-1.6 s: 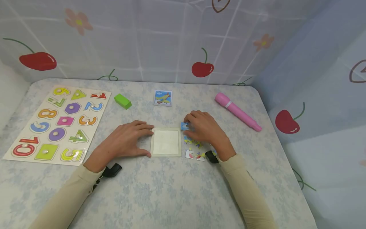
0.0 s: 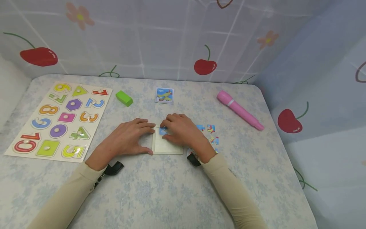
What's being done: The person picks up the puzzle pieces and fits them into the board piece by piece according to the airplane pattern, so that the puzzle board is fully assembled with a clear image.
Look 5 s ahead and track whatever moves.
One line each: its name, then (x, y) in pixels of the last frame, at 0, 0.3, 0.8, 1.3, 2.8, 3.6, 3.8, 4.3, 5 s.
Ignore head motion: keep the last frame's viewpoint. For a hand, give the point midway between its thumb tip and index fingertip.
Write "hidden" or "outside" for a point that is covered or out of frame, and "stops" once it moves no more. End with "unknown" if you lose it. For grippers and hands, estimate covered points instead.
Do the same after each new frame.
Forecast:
blue sky edge puzzle piece: (200, 127) (200, 127) (200, 127) (200, 127) (200, 127) (200, 128) (200, 127) (199, 127) (189, 128)
right hand: (164, 133) (162, 133) (161, 134) (164, 131) (193, 124) (201, 127) (202, 128) (200, 128) (191, 129)

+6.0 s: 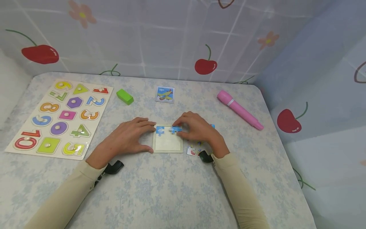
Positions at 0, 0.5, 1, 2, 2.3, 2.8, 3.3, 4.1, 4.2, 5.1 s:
blue sky edge puzzle piece: (176, 130) (170, 129) stops
right hand: (177, 130) (171, 130) (170, 130) (170, 132) (170, 132) (178, 126) (189, 125) (207, 125) (209, 126) (212, 130)

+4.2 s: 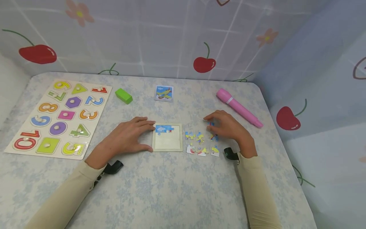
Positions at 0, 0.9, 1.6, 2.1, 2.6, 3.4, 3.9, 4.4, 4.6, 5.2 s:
puzzle piece with red airplane tail: (212, 124) (211, 126) (205, 125) (199, 126) (194, 126) (184, 127) (178, 129) stops
right hand: (208, 125) (211, 128) (205, 127) (199, 128) (195, 128) (184, 129) (179, 131) (177, 131) stops

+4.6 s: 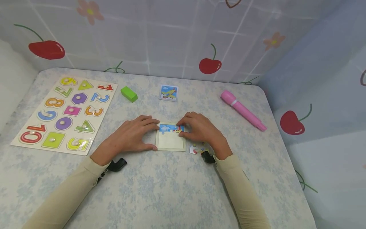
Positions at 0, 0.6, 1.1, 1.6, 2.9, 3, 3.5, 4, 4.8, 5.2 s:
blue and yellow edge puzzle piece: (193, 136) (193, 136) (193, 136) (193, 136) (192, 136) (193, 136) (189, 134) (175, 135) (165, 136) (163, 136)
right hand: (180, 131) (180, 132) (184, 130) (192, 131) (194, 136) (194, 136) (189, 136) (177, 136) (167, 136) (165, 137)

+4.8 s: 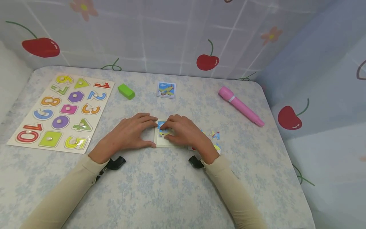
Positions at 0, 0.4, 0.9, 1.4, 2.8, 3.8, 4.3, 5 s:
right hand: (165, 134) (163, 134) (163, 135) (164, 134) (192, 122) (201, 133) (202, 137) (198, 136)

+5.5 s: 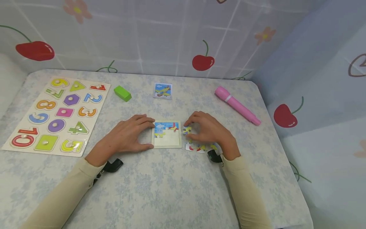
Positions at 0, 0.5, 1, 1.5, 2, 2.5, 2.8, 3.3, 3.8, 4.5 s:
puzzle piece with yellow airplane body: (188, 130) (177, 131) (171, 133) (168, 134) stops
right hand: (188, 132) (178, 133) (171, 135) (168, 136) (167, 136) (167, 136) (167, 136) (176, 129) (187, 125) (201, 131)

